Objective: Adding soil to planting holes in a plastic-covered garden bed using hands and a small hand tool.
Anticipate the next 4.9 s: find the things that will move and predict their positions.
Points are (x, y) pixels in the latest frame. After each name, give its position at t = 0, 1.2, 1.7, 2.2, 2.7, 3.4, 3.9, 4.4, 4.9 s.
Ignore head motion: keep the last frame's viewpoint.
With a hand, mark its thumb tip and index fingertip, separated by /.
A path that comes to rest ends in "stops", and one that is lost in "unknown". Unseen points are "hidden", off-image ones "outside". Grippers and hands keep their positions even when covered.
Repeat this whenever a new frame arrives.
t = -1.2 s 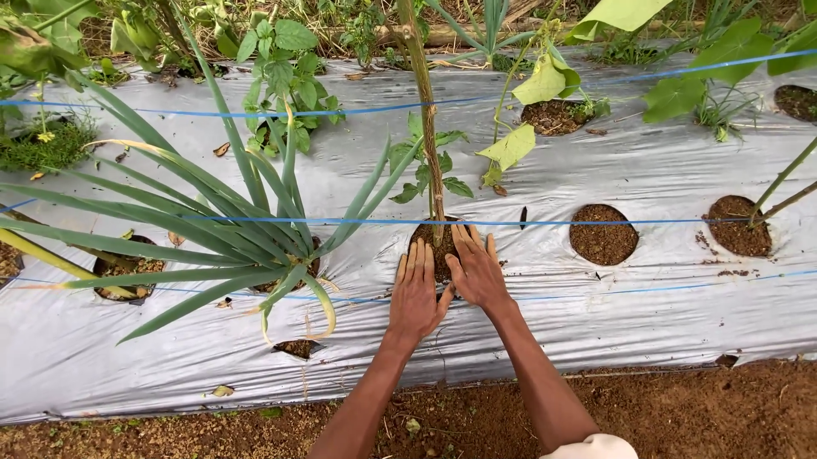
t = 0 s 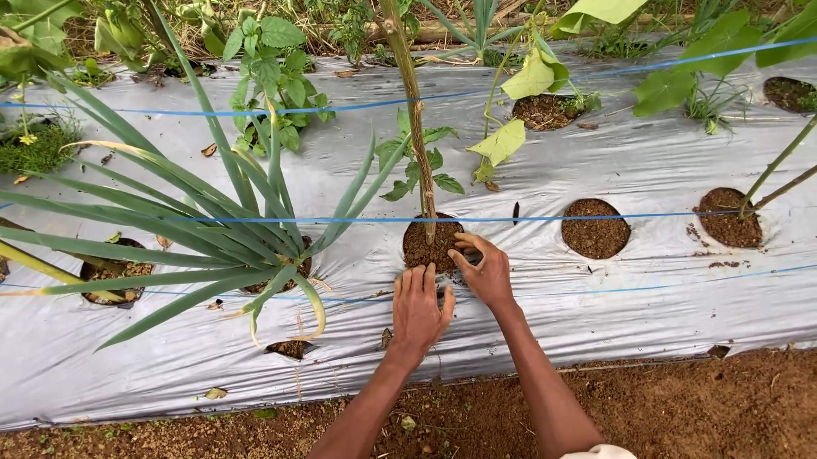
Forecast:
left hand: (446, 291)/(433, 265) (436, 275)/(417, 231) (445, 272)/(423, 221) (445, 261)/(428, 226) (440, 262)/(422, 236) (439, 264)/(424, 226) (428, 257)/(420, 230) (441, 280)/(427, 248) (442, 292)/(427, 257)
right hand: (451, 254)/(453, 241) (439, 247)/(434, 227) (439, 239)/(439, 211) (436, 241)/(430, 221) (446, 237)/(437, 219) (434, 242)/(432, 225) (447, 237)/(441, 222) (442, 239)/(439, 228) (442, 245)/(438, 236)

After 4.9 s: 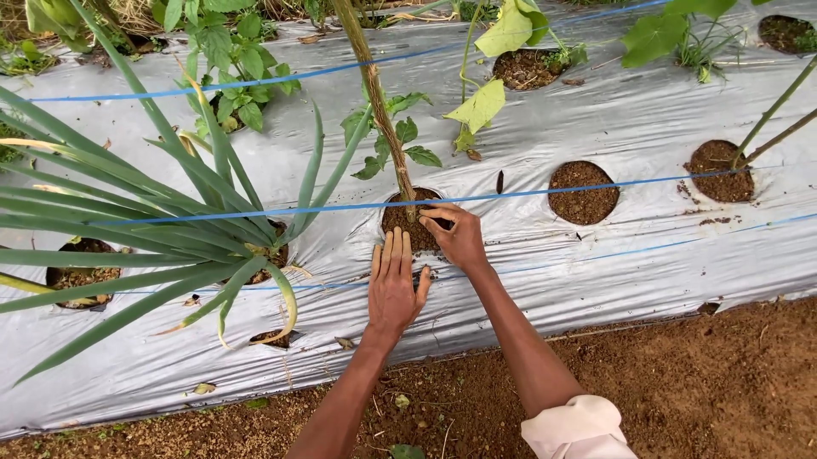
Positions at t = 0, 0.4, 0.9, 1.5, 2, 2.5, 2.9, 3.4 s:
left hand: (428, 268)/(409, 234) (420, 278)/(421, 258) (409, 260)/(407, 245) (425, 274)/(424, 270) (434, 299)/(431, 307) (433, 311)/(416, 281) (431, 337)/(422, 340) (502, 388)/(526, 367)
right hand: (425, 220)/(420, 210) (426, 214)/(422, 206) (437, 250)/(426, 239) (440, 216)/(433, 208) (449, 259)/(454, 237) (437, 258)/(443, 236) (397, 265)/(387, 252) (559, 362)/(566, 352)

